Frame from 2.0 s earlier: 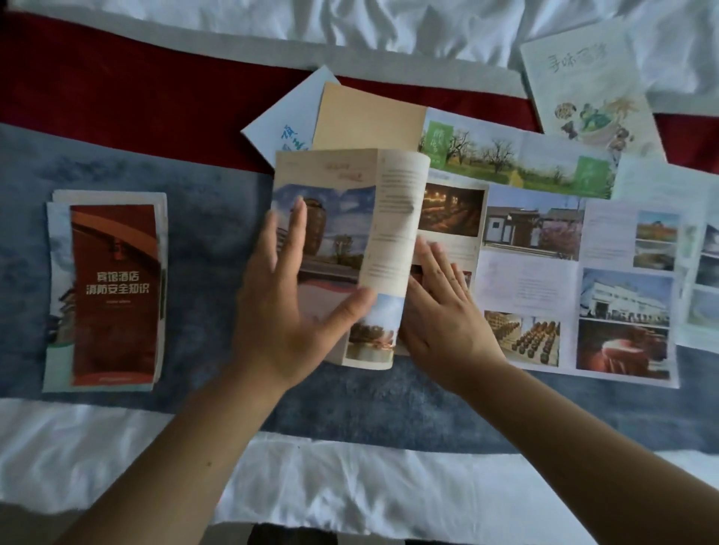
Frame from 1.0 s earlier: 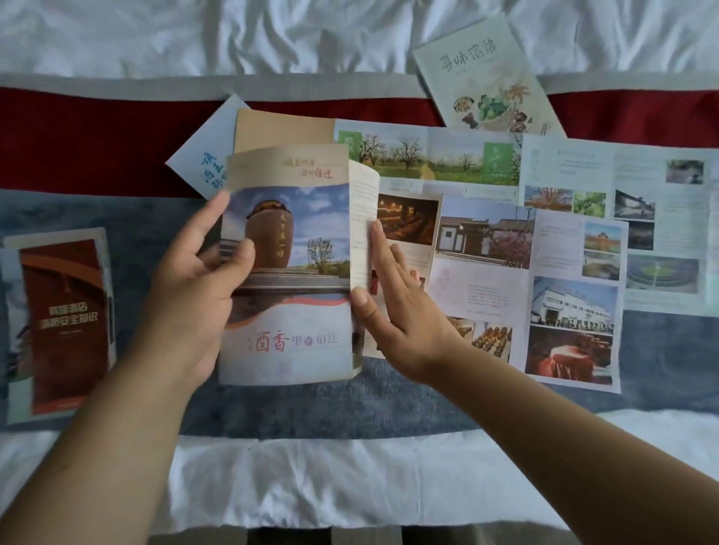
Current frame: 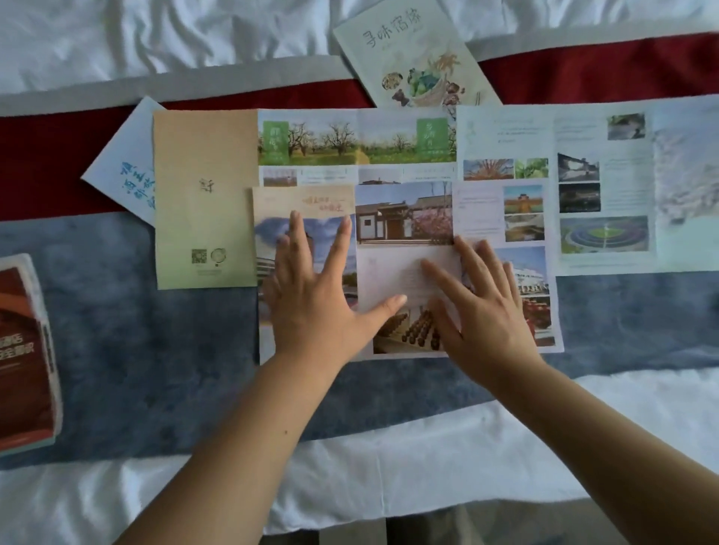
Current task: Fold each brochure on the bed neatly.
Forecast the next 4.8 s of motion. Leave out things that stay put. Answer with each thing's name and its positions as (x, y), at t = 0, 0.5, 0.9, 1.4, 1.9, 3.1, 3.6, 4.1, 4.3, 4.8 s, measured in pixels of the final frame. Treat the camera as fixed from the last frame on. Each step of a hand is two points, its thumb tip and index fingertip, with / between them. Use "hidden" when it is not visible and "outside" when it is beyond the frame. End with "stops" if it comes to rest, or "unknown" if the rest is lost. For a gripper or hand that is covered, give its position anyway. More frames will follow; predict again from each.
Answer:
brochure with brown wine jar cover: (407, 270) (401, 269) (387, 268) (375, 271) (407, 275) (429, 283) (225, 296) (34, 326) stops
left hand: (405, 296)/(339, 214) (406, 302)/(332, 226) (409, 290)/(328, 213) (379, 278)/(287, 227) (446, 284)/(360, 213) (426, 306)/(423, 266) (171, 327)/(162, 287) outside outside outside
right hand: (432, 304)/(427, 260) (464, 297)/(480, 246) (465, 284)/(467, 240) (426, 298)/(447, 243) (474, 298)/(473, 257) (467, 322)/(491, 273) (240, 367)/(256, 296) (34, 391)/(58, 320) (29, 394)/(49, 320) (36, 395)/(29, 321)

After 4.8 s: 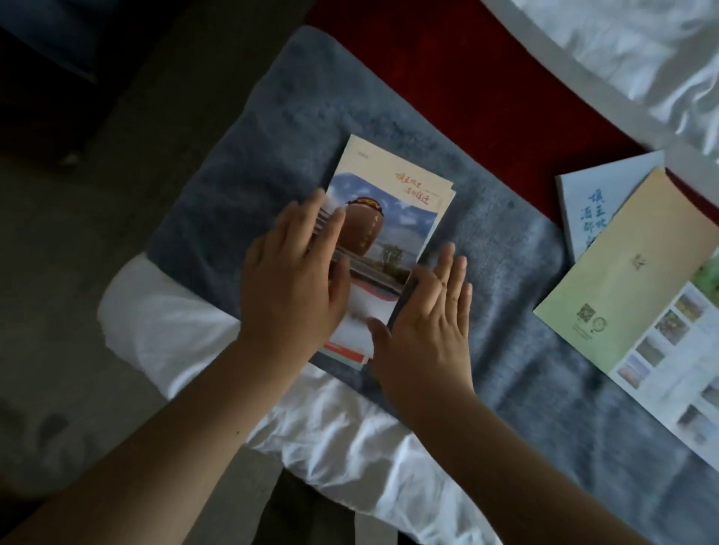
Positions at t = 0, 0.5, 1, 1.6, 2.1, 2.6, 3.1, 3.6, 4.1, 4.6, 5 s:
brochure with brown wine jar cover: (376, 242) (365, 238) (363, 244) (347, 266) stops
brochure with white blossom cover: (652, 315) (652, 315) (652, 315) (652, 315) (641, 357) (647, 363) (654, 369) (657, 364) (676, 396) (669, 397) (656, 385)
left hand: (340, 255)/(333, 208) (346, 250)/(348, 210) (344, 274)/(361, 217) (652, 346)/(635, 280) (668, 376)/(640, 291) (685, 380)/(713, 335) outside outside outside outside outside
right hand: (369, 315)/(424, 256) (358, 294)/(376, 243) (381, 327)/(390, 252) outside (677, 454)/(699, 412) (707, 469)/outside outside outside (696, 425)/(718, 364) outside outside

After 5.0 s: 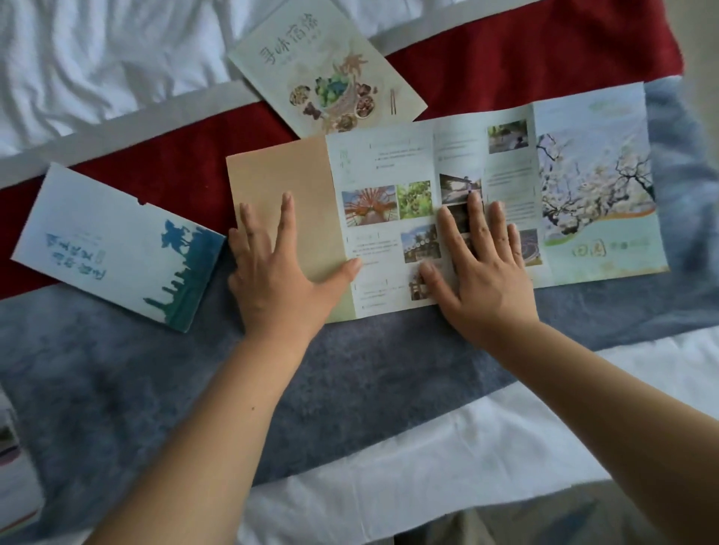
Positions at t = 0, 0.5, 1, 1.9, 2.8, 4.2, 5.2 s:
brochure with white blossom cover: (444, 208) (328, 242) (282, 258) (329, 234) (186, 292) (10, 434) (13, 426)
left hand: (360, 261)/(282, 192) (234, 309)/(136, 236) (147, 328)/(42, 256) (348, 271)/(273, 229) (152, 356)/(83, 310) outside outside
right hand: (426, 261)/(448, 205) (253, 327)/(269, 261) (290, 303)/(295, 245) (382, 283)/(386, 232) (229, 376)/(215, 317) outside outside

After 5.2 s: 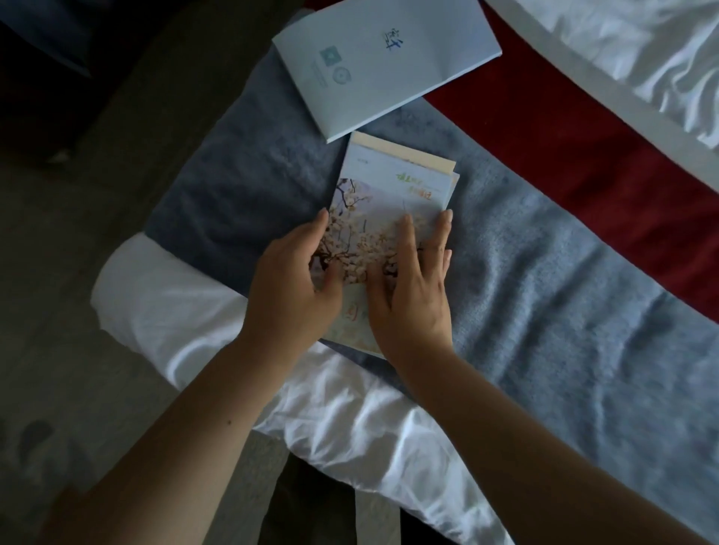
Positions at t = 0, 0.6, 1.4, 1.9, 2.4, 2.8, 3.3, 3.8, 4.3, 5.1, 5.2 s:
brochure with white blossom cover: (380, 242) (395, 231) (368, 255) stops
light blue sleeve with teal skyline: (384, 58) (384, 58) (384, 58) (493, 91) (579, 269) (558, 284) (519, 223) (521, 214) (530, 215) (546, 217) (546, 217)
cream booklet with food illustration: outside outside outside outside outside outside outside outside (707, 326) outside outside
left hand: (337, 264)/(321, 209) (373, 266)/(369, 219) (351, 89)/(330, 119) (626, 201)/(624, 184) (675, 360)/(685, 355) outside (714, 368)/(718, 306) (701, 356)/(700, 290) (708, 347)/(705, 300) (690, 352)/(716, 298) (688, 353)/(717, 296)
right hand: (373, 264)/(407, 216) (360, 293)/(395, 239) (430, 293)/(438, 238) (601, 358)/(626, 311) outside outside outside outside outside outside outside

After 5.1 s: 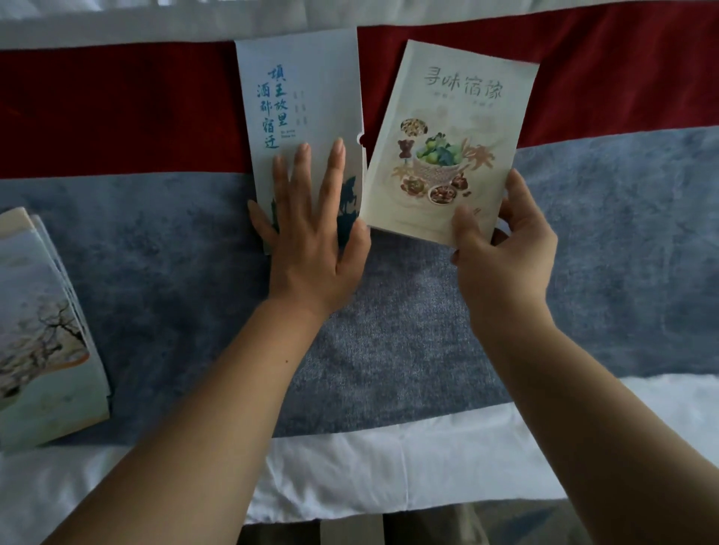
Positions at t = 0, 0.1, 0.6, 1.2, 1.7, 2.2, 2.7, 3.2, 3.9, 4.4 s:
light blue sleeve with teal skyline: (304, 137) (304, 136) (301, 138) (299, 134) (300, 129) (302, 138) (300, 136) (110, 206) (12, 327) (44, 317)
cream booklet with food illustration: (449, 144) (452, 142) (430, 147) (431, 148) (433, 141) (395, 140) (364, 78) (199, 162) (87, 255) (119, 256)
left hand: (358, 214)/(332, 147) (361, 216)/(330, 145) (378, 221)/(288, 161) (373, 157)/(288, 102) (375, 152)/(286, 67) (365, 174)/(300, 114) (319, 171)/(283, 128) (51, 239)/(21, 187) (11, 374)/outside (45, 364)/(19, 316)
right hand: (463, 206)/(505, 167) (459, 207)/(507, 167) (421, 210)/(479, 141) (437, 197)/(467, 148) (442, 200)/(473, 155) (411, 191)/(448, 105) (347, 168)/(363, 111) (162, 262)/(143, 203) (35, 388)/(31, 333) (71, 364)/(43, 312)

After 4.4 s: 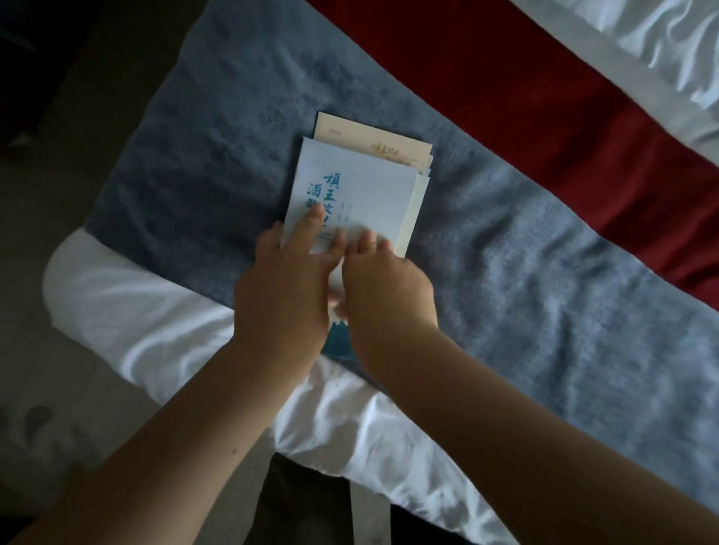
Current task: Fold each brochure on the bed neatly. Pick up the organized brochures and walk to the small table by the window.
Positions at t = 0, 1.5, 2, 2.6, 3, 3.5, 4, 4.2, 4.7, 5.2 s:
light blue sleeve with teal skyline: (351, 230) (423, 216) outside hidden hidden hidden hidden hidden hidden hidden
cream booklet with food illustration: (413, 211) (507, 160) hidden hidden hidden hidden hidden hidden hidden hidden
left hand: (336, 274)/(343, 219) (388, 178)/(400, 131) unknown
right hand: (349, 285)/(350, 224) (470, 207)/(508, 171) unknown

